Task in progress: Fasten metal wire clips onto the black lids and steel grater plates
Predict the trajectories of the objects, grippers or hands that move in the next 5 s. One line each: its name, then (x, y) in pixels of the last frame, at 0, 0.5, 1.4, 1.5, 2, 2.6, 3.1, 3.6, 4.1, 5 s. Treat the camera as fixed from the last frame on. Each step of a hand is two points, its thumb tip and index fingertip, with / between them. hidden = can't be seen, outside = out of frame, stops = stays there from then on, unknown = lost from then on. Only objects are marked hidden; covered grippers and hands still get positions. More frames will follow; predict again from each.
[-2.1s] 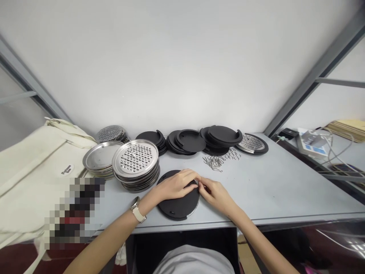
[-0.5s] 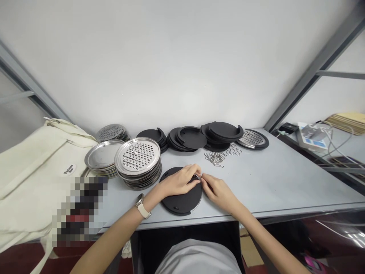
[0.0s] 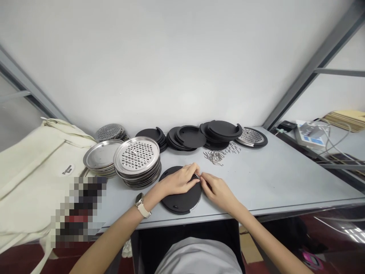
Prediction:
metal wire clip: (198, 175) (198, 176) (198, 177) (198, 176) (199, 176) (200, 176) (207, 173) (199, 173) stops
right hand: (202, 179)/(202, 186) (202, 179)/(201, 186) (202, 180)/(201, 186) (202, 180)/(201, 186) (202, 179)/(202, 186) (201, 178)/(208, 187) (210, 171)/(215, 182) (201, 175)/(205, 184) (201, 177)/(202, 186) (201, 178)/(205, 187)

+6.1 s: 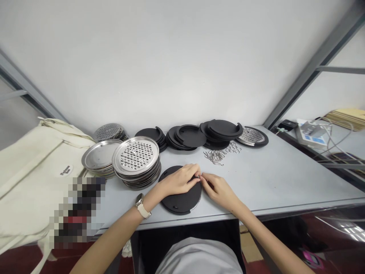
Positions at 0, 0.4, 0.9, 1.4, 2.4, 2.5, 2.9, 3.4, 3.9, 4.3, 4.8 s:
left hand: (199, 180)/(199, 178) (199, 180)/(198, 178) (199, 180)/(198, 178) (200, 180)/(199, 178) (196, 173)/(196, 171) (195, 173)/(196, 171) (195, 172)/(195, 171) (191, 168)/(196, 170) (196, 181)/(200, 173) stops

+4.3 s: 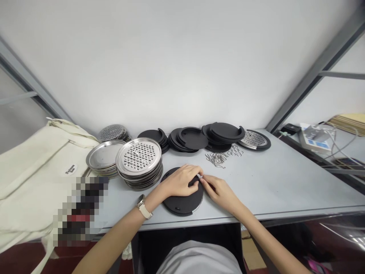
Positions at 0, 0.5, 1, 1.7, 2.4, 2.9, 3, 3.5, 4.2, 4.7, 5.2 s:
left hand: (197, 181)/(204, 177) (197, 182)/(204, 177) (196, 182)/(204, 176) (197, 182)/(204, 176) (197, 182)/(204, 176) (197, 182)/(204, 174) (196, 180)/(204, 173) (195, 178)/(201, 170) (198, 181)/(202, 179) (197, 181)/(201, 181) (197, 181)/(203, 177)

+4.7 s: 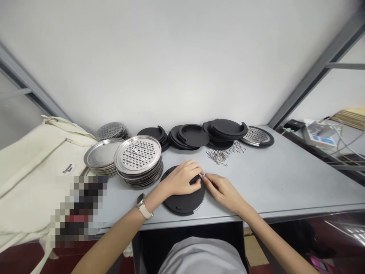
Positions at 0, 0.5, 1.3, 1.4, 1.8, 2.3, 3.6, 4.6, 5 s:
left hand: (199, 179)/(202, 179) (199, 179)/(205, 175) (198, 180)/(204, 174) (198, 180)/(204, 174) (198, 180)/(205, 171) (199, 181)/(205, 167) (199, 182)/(206, 170) (199, 182)/(207, 171) (199, 182)/(207, 173)

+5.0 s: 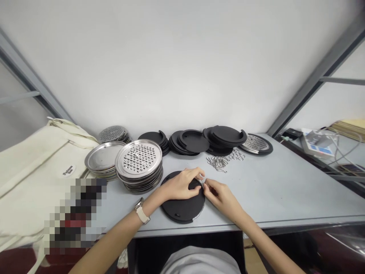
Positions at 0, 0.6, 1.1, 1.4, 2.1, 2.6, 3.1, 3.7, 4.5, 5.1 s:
left hand: (198, 188)/(205, 179) (197, 187)/(205, 182) (198, 187)/(207, 182) (198, 187)/(207, 183) (198, 186)/(204, 180) (197, 188)/(204, 178) (196, 185)/(205, 179) (195, 184)/(191, 183) (199, 188)/(198, 184) (200, 189)/(195, 185)
right hand: (203, 186)/(210, 195) (204, 185)/(208, 194) (203, 187)/(210, 195) (203, 187)/(211, 195) (203, 187)/(211, 195) (203, 189)/(210, 195) (203, 186)/(208, 195) (206, 182)/(204, 188) (206, 183)/(201, 181) (209, 189)/(202, 181)

